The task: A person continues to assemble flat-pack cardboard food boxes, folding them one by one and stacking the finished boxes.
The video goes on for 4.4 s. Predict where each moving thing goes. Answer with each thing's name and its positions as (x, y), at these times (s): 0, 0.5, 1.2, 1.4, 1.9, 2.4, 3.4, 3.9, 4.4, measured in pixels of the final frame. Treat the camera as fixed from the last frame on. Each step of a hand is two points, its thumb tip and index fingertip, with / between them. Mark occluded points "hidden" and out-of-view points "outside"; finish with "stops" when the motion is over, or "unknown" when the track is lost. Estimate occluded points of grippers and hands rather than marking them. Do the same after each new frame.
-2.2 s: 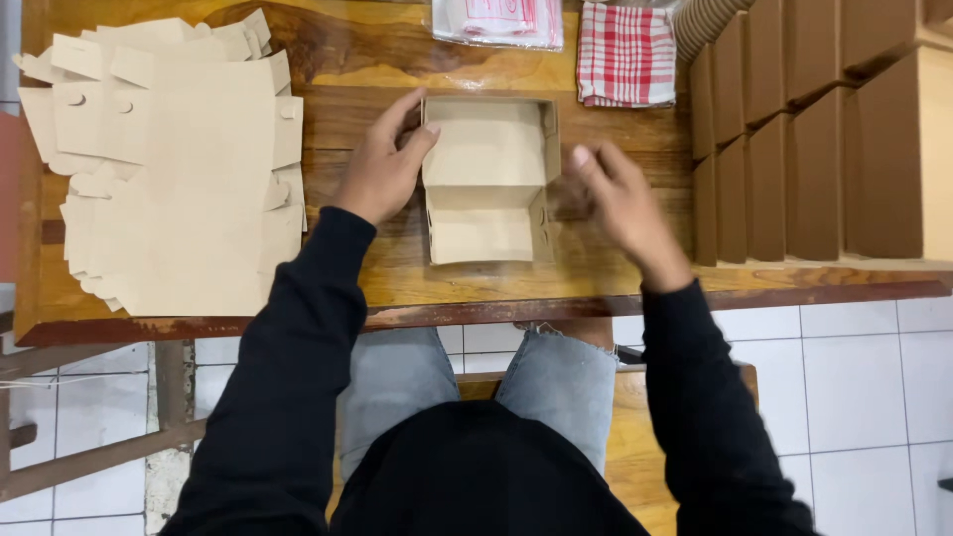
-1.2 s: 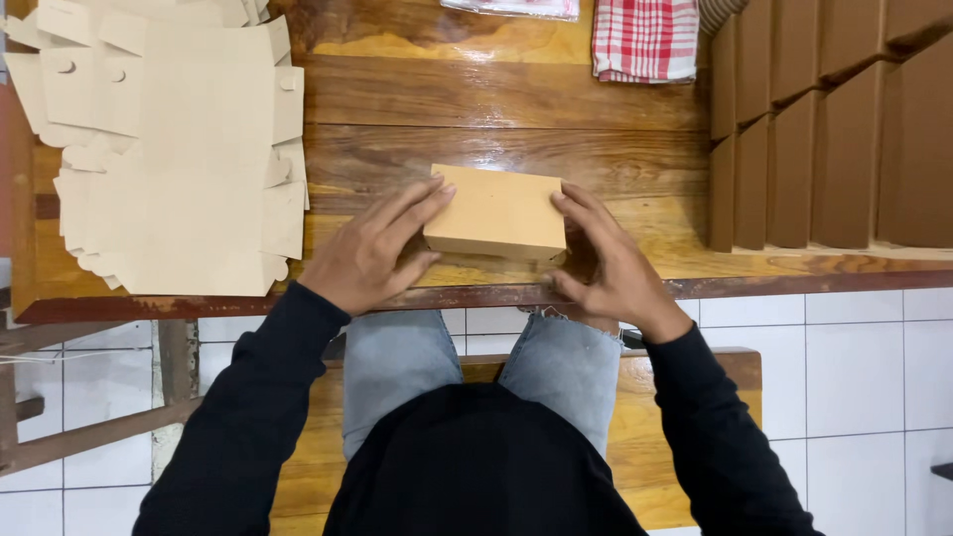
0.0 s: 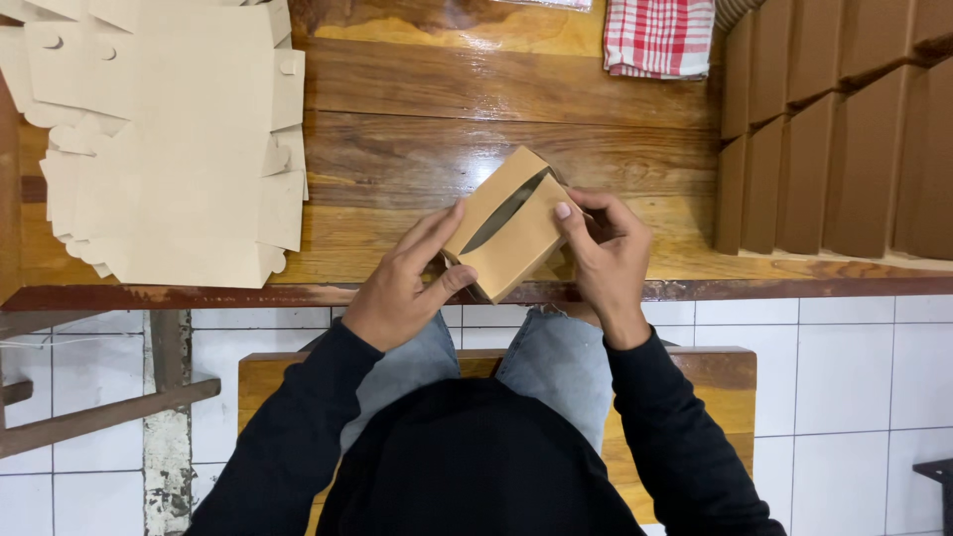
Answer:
folded brown cardboard food box: (506, 223) (510, 225) (519, 224) (510, 188) (512, 196) (513, 194) (508, 188) (495, 207) (510, 203)
left hand: (474, 272)/(463, 201) (461, 253)/(477, 202) (477, 257)/(492, 196) (494, 253)/(490, 213) (505, 203)/(497, 151) (495, 216)/(439, 139) (487, 206)/(463, 147) (467, 175)/(449, 154) (496, 216)/(476, 158)
right hand: (558, 206)/(566, 195) (558, 236)/(588, 181) (567, 250)/(570, 193) (557, 240)/(569, 213) (536, 203)/(548, 151) (529, 222)/(606, 145) (535, 216)/(568, 142) (534, 220)/(560, 158) (540, 218)/(580, 145)

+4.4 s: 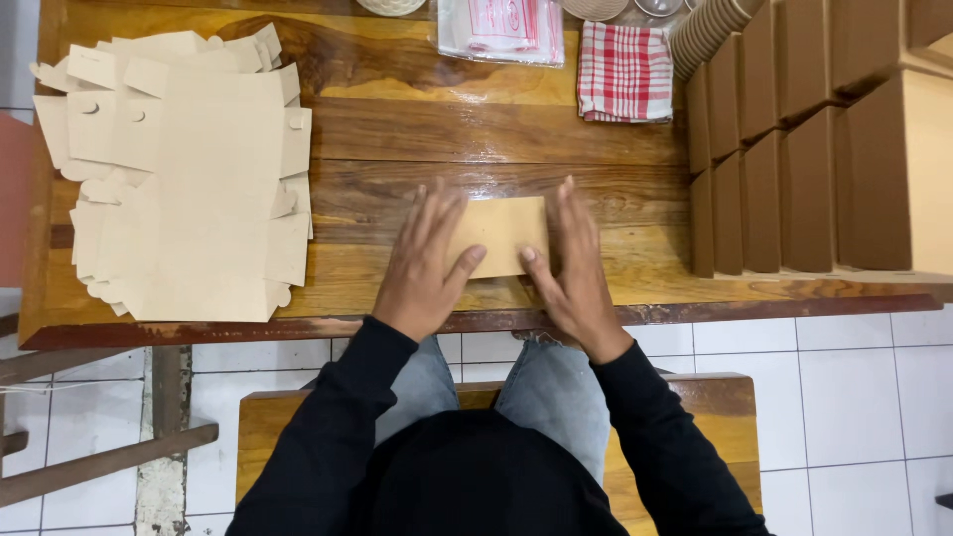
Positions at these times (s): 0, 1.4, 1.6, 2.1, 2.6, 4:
folded brown cardboard food box: (496, 235) (673, 175) outside outside stops
left hand: (483, 246)/(464, 196) (463, 276)/(409, 179) (459, 277)/(438, 201) (465, 281)/(457, 221) (464, 277)/(458, 220) (465, 270)/(462, 224)
right hand: (524, 248)/(557, 182) (689, 300)/(771, 227) outside outside outside (494, 270)/(516, 206)

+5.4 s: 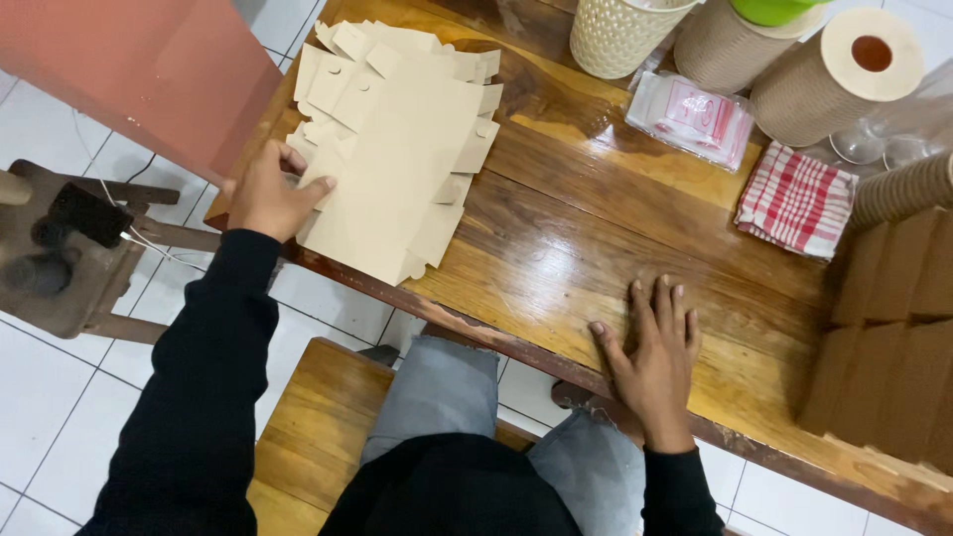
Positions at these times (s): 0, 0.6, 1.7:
flat die-cut cardboard box blank: (396, 167) (446, 174) (625, 250)
left hand: (331, 183)/(301, 167) (376, 202)/(324, 127) (570, 335)/(575, 272)

